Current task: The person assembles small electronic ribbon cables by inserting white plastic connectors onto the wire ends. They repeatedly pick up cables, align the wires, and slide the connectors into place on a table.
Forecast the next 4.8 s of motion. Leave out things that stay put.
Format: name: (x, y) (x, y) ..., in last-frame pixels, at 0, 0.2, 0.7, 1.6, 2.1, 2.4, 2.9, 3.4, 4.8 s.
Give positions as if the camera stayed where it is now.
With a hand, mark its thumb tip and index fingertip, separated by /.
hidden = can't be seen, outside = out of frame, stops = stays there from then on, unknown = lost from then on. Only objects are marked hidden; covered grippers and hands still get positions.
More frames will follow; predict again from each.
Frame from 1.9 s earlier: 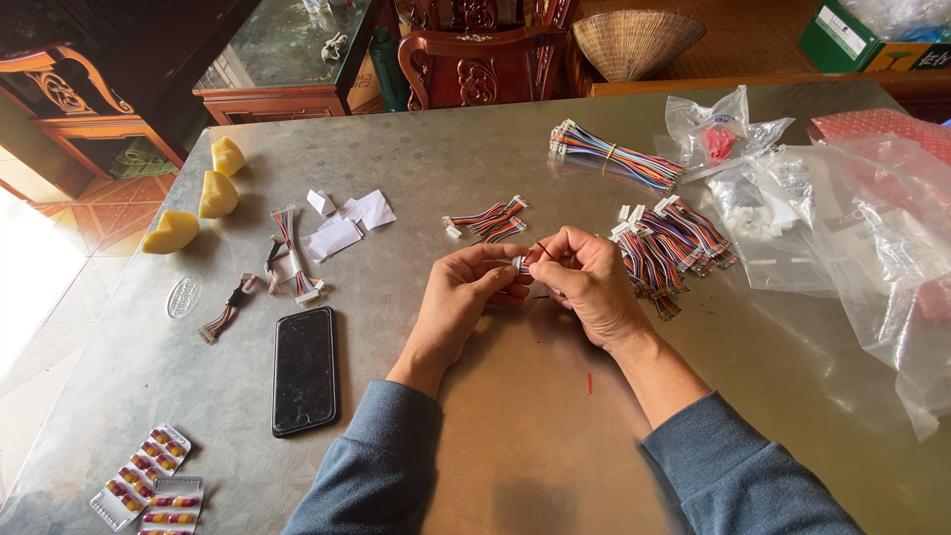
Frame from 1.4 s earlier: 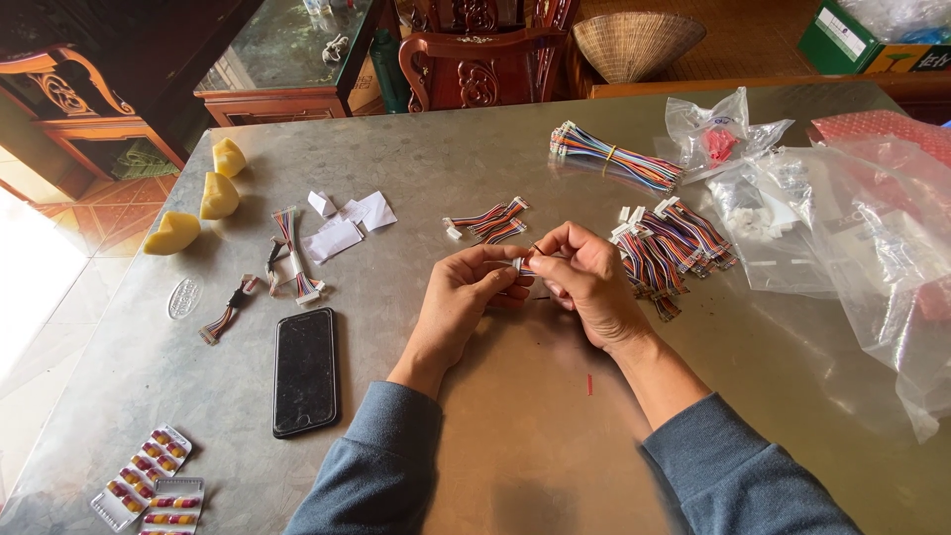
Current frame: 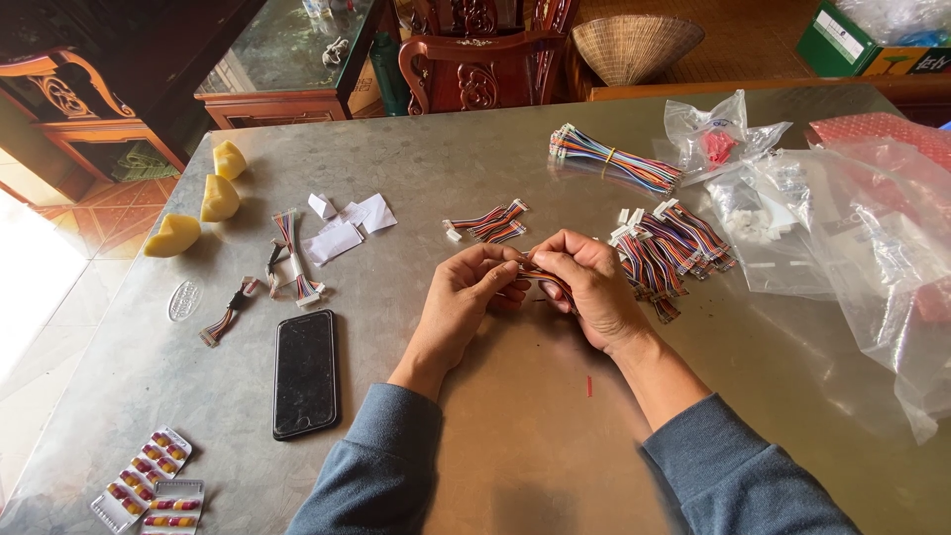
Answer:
right hand: (538, 260)/(535, 266) (538, 259)/(533, 267) (532, 263)/(532, 270) (535, 277)/(541, 275) (530, 277)/(537, 275) (534, 265)/(539, 265) (534, 270)/(541, 274) (538, 273)/(543, 277) (524, 271)/(533, 256)

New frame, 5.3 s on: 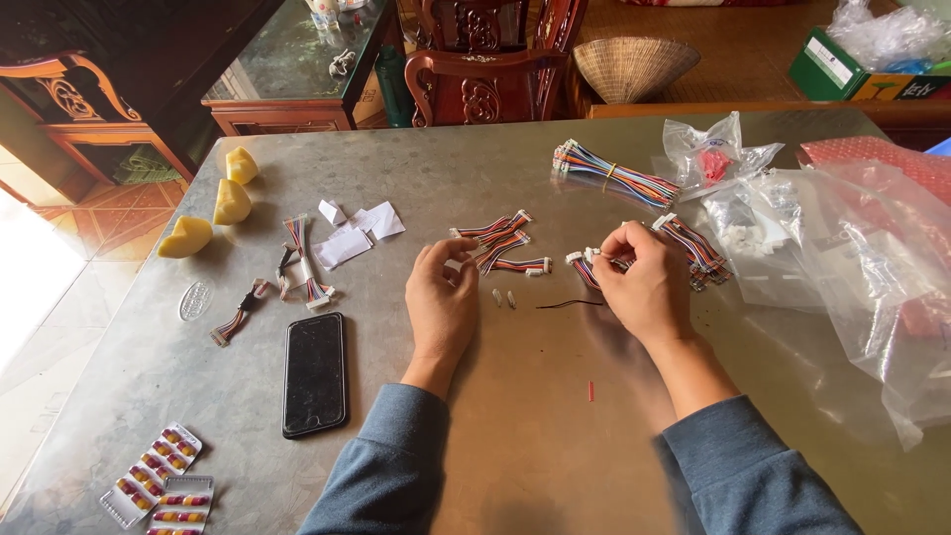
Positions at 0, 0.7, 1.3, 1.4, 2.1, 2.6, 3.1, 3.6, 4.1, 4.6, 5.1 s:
multicolored ribbon cable with white connector: (587, 269) (606, 272) (606, 272) (606, 272) (606, 272) (606, 272) (606, 272) (606, 272) hidden hidden hidden
short multicolored ribbon cable: (520, 266) (503, 275) (516, 263) (515, 261) (504, 260) (498, 236) (470, 237) (528, 256) (547, 257) (538, 252) (561, 246)
left hand: (470, 265)/(475, 245) (478, 282)/(489, 264) (492, 283)/(485, 251) (489, 278)/(479, 250) (508, 262)/(504, 255) (500, 270)/(507, 254) (466, 269)/(463, 245) (512, 281)/(501, 250) (494, 272)/(491, 251) (511, 273)/(516, 272) (500, 298)/(495, 283)
right hand: (599, 258)/(606, 255) (534, 287)/(513, 273) (534, 287)/(527, 274) (536, 278)/(531, 269) (512, 277)/(509, 268) (523, 280)/(521, 273) (517, 285)/(520, 256) (522, 267)/(529, 281) (540, 258)/(537, 258) (531, 256)/(536, 262) (550, 246)/(551, 248)

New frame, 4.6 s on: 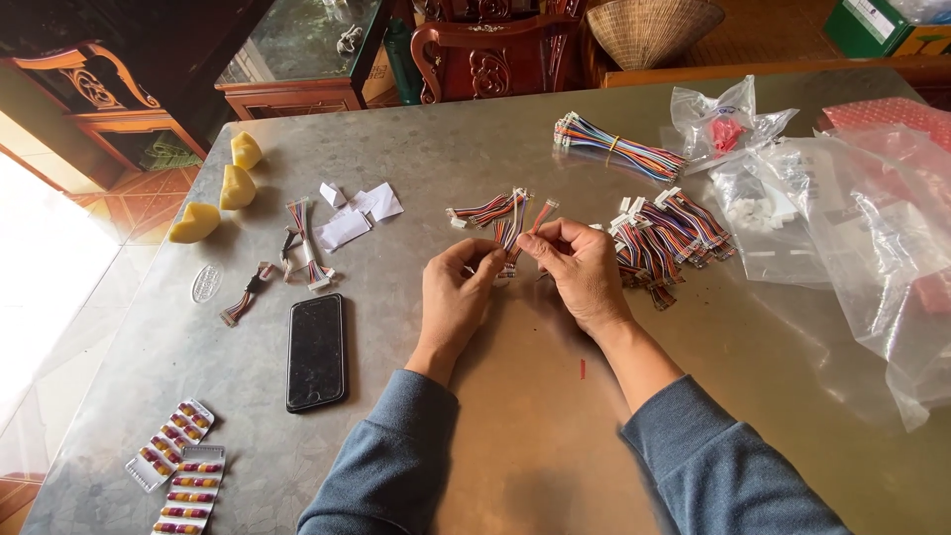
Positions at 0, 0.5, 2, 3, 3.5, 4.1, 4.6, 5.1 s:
short multicolored ribbon cable: (528, 230) (549, 224) (529, 246) stops
small white plastic connector: (486, 275) (479, 274) (503, 249) (502, 239) (504, 242) stops
left hand: (501, 252)/(507, 251) (490, 277)/(486, 262) (508, 250)/(504, 241) (497, 241)/(506, 222) (501, 242)/(508, 230) (504, 242)/(509, 234) (507, 253)/(511, 229) (506, 253)/(512, 229)
right hand: (521, 235)/(526, 241) (539, 224)/(541, 226) (513, 250)/(518, 252) (509, 252)/(518, 249) (512, 256)/(519, 253) (517, 256)/(520, 252) (525, 257)/(532, 253) (527, 260)/(535, 257)

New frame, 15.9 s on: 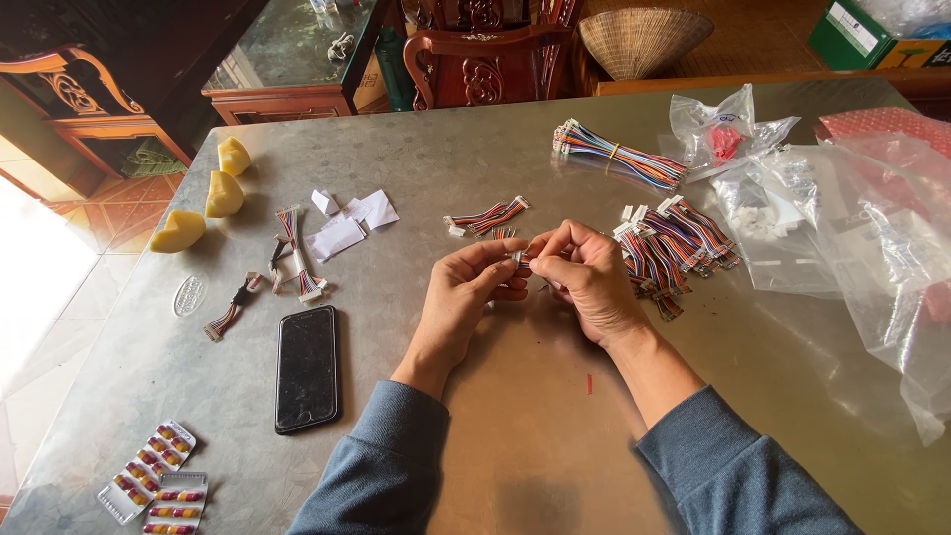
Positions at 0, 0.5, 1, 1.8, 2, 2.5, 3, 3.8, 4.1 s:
short multicolored ribbon cable: (528, 262) (527, 263) (581, 247) hidden hidden hidden hidden hidden hidden
short multicolored ribbon cable: (487, 217) (487, 217) (487, 217) (487, 217) (489, 217) (483, 203) (463, 224) stops
small white plastic connector: (517, 259) (519, 259) (563, 240) hidden hidden hidden hidden hidden hidden
left hand: (513, 262)/(521, 241) (511, 261)/(522, 241) (469, 238)/(465, 237) (501, 284)/(505, 273) (501, 284)/(500, 278) (499, 285)/(496, 283) (497, 284)/(492, 283) (509, 272)/(510, 273) (505, 272)/(507, 273)
right hand: (532, 266)/(542, 262) (528, 267)/(537, 263) (567, 249)/(577, 251) (525, 243)/(510, 207) (524, 246)/(523, 239) (522, 244)/(515, 224) (515, 249)/(511, 227) (522, 254)/(515, 248) (507, 250)/(512, 265)

